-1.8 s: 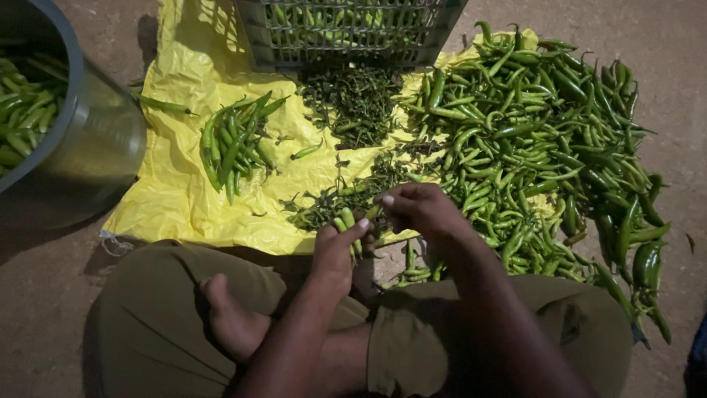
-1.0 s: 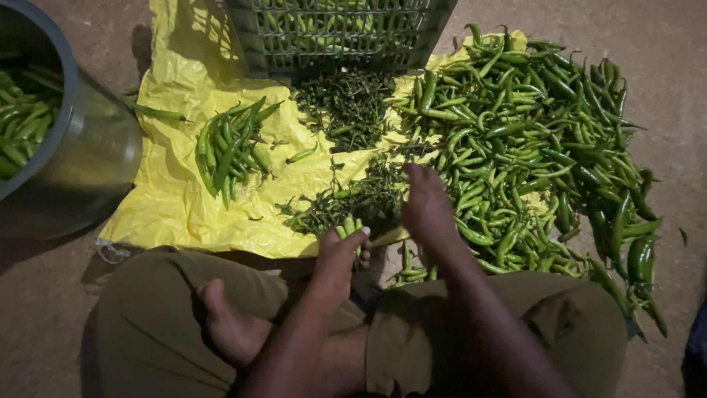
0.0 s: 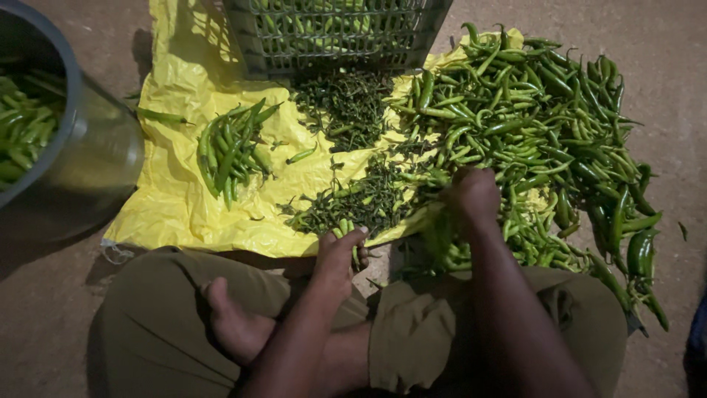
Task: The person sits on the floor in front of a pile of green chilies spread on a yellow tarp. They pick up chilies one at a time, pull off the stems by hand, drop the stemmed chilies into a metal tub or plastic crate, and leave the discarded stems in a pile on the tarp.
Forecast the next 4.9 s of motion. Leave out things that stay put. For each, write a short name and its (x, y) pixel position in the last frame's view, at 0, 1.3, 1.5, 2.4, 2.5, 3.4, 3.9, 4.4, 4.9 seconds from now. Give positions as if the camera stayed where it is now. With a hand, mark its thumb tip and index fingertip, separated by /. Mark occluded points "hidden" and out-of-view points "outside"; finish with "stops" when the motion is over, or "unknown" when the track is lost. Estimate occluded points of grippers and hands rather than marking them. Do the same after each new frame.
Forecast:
bunch of stemmed green chilies: (346, 232) (342, 215) (351, 222) (353, 215) (352, 213) (335, 208) (354, 212) (359, 212) (354, 208)
handful of green chilies with stems: (453, 205) (376, 213) (376, 213) (376, 213) (376, 213) hidden hidden hidden hidden
left hand: (364, 231)/(359, 231) (361, 217)/(348, 205) (370, 228)/(361, 217) (367, 221)/(356, 211) (365, 217)/(352, 207) (350, 207)/(335, 200) (356, 220)/(348, 195) (355, 225)/(352, 206) (360, 217)/(347, 201)
right hand: (441, 192)/(452, 185) (371, 210)/(367, 204) (371, 210)/(368, 209) (376, 207)/(373, 207) (377, 202)/(371, 206) (375, 206)/(376, 194) (369, 213)/(368, 205) (369, 206)/(372, 217) (377, 185)/(386, 192)

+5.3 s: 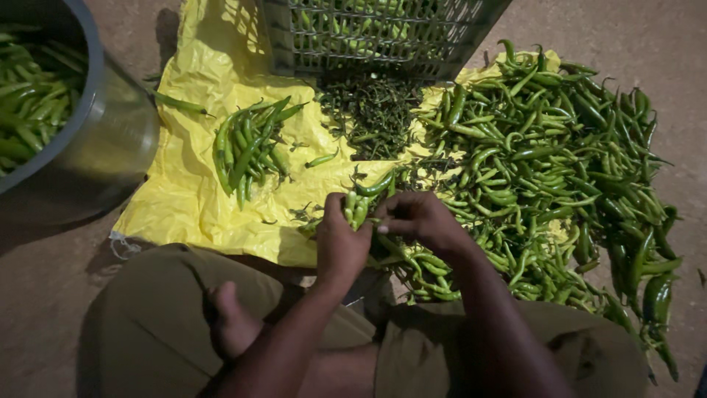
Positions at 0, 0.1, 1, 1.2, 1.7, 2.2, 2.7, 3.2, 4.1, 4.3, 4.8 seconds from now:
bunch of stemmed green chilies: (356, 211) (357, 210) (368, 219) (350, 217) (335, 216) (331, 212) (360, 230) (351, 228) (371, 214) (370, 216) (366, 219)
thick dark green chili: hidden hidden hidden hidden hidden hidden (399, 154) (353, 155) (269, 159) stops
left hand: (370, 221)/(350, 203) (372, 219)/(346, 196) (386, 229)/(375, 221) (368, 220)/(357, 212) (349, 204)/(343, 204) (346, 205)/(334, 203) (353, 239)/(354, 232) (360, 246)/(359, 233) (390, 225)/(379, 210) (390, 222)/(383, 212) (385, 216)/(376, 208)
right hand: (381, 227)/(378, 219) (385, 230)/(381, 220) (395, 197)/(407, 202) (377, 209)/(392, 181) (389, 196)/(391, 177) (371, 232)/(374, 206) (415, 179)/(422, 166) (430, 194)/(427, 184) (405, 202)/(397, 195) (396, 203)/(397, 209) (398, 188)/(413, 194)

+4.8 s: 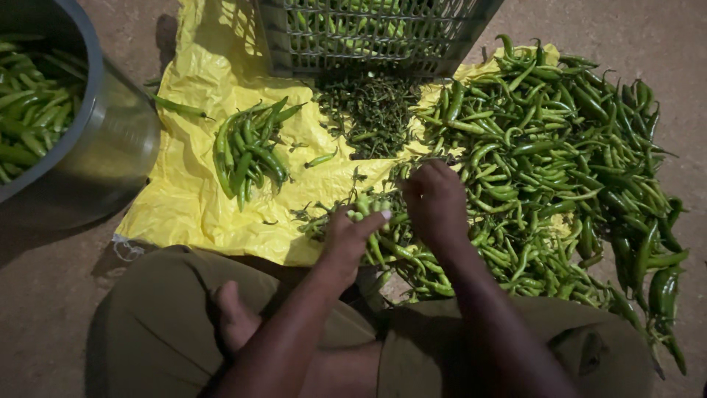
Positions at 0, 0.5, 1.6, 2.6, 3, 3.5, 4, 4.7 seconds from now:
bunch of stemmed green chilies: (368, 218) (345, 204) (321, 201) (337, 206) (366, 220) (354, 210) (362, 210) (354, 214)
long light green chili: hidden hidden (402, 189) (181, 167) stops
left hand: (386, 214)/(378, 207) (362, 201)/(352, 199) (339, 199)/(319, 197) (356, 207)/(347, 204) (384, 222)/(376, 210) (369, 218)/(368, 222) (380, 216)/(374, 209) (372, 216)/(369, 206)
right hand: (398, 186)/(413, 192) (398, 200)/(400, 194) (434, 202)/(435, 197) (370, 240)/(379, 231) (391, 204)/(388, 208) (379, 202)/(380, 199) (394, 192)/(398, 198) (435, 196)/(440, 186)

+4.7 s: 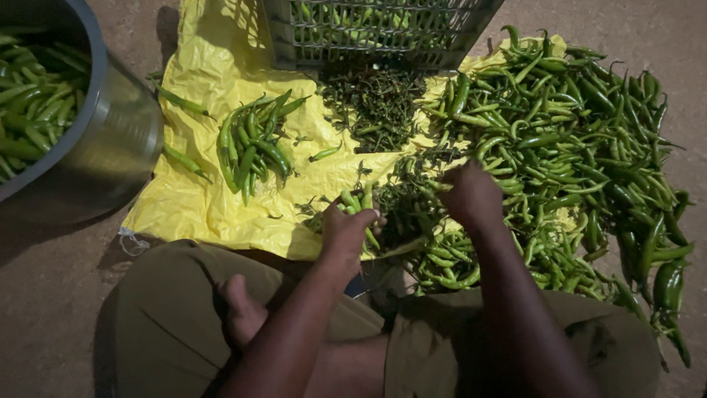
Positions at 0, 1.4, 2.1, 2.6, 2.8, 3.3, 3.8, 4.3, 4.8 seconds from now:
bunch of stemmed green chilies: (358, 208) (348, 203) (372, 205) (377, 215) (389, 226) (402, 261) outside hidden hidden
left hand: (376, 210)/(372, 200) (362, 192)/(348, 189) (392, 213)/(376, 201) (393, 229)/(376, 207) (402, 246)/(389, 221) (410, 292)/(418, 262) (8, 108)/(34, 90) (180, 275)/(154, 235) (241, 355)/(219, 284)
right hand: (438, 190)/(443, 180) (405, 177)/(407, 181) (396, 196)/(399, 198) (393, 191)/(388, 191) (414, 169)/(414, 173) (439, 163)/(449, 153) (413, 185)/(425, 174) (409, 202)/(414, 190) (396, 256)/(401, 236)

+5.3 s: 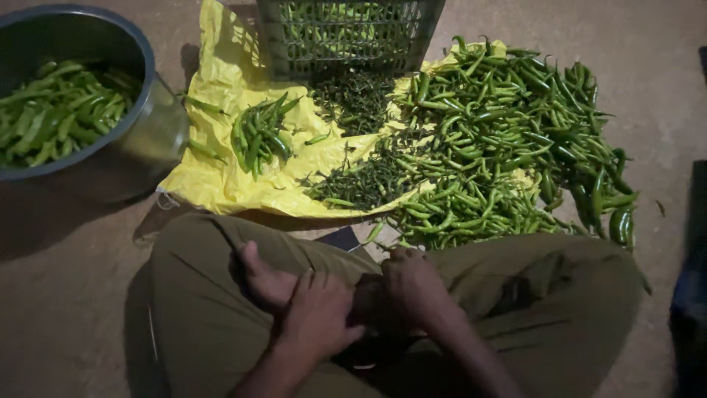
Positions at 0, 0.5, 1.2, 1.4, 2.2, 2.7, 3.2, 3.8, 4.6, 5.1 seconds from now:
left hand: (362, 330)/(342, 293) (361, 338)/(353, 321) (349, 349)/(345, 338) (359, 347)/(352, 335) (373, 240)/(364, 231) (383, 224)/(379, 226) (383, 248)/(379, 245) (386, 200)/(378, 198) (375, 207)/(366, 202) (381, 211)/(379, 208)
right hand: (389, 282)/(392, 277) (377, 296)/(395, 292) (369, 310)/(374, 302) (391, 249)/(403, 246) (397, 186)/(401, 181) (395, 198)/(400, 195) (409, 216)/(418, 216) (392, 197)/(401, 198) (390, 185)/(398, 187) (397, 196)/(395, 200)

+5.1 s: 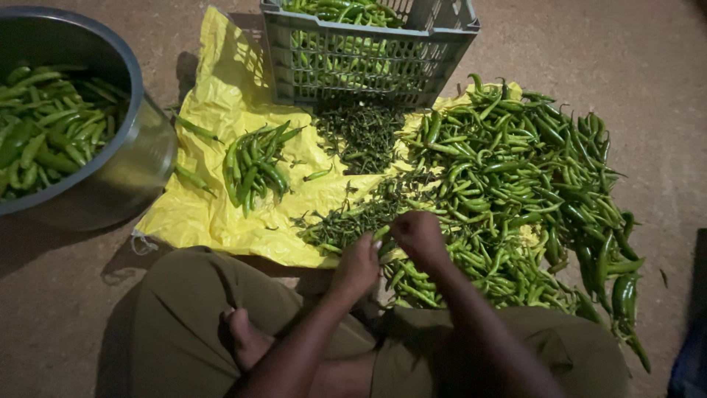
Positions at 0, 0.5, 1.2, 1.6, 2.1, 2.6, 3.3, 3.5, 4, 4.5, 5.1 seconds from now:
bunch of stemmed green chilies: (377, 238) (372, 229) (375, 234) (357, 223) (357, 224) (358, 226) (358, 233) (369, 238) (361, 236) stops
left hand: (376, 243)/(373, 238) (382, 241)/(384, 232) (386, 244)/(375, 232) (370, 229)/(366, 231) (370, 231)/(367, 230) (373, 233)/(368, 229) (376, 244)/(363, 239) (381, 253)/(371, 248) (381, 248)/(366, 242) (375, 242)/(366, 245) (381, 232)/(378, 226)
right hand: (394, 229)/(391, 233) (406, 274)/(422, 264) (389, 230)/(389, 239) (407, 217)/(406, 220) (385, 237)/(385, 237) (390, 222)/(386, 228) (395, 215)/(387, 212) (389, 230)/(387, 232) (403, 263)/(424, 254) (396, 255)/(403, 253) (395, 254)/(404, 251)

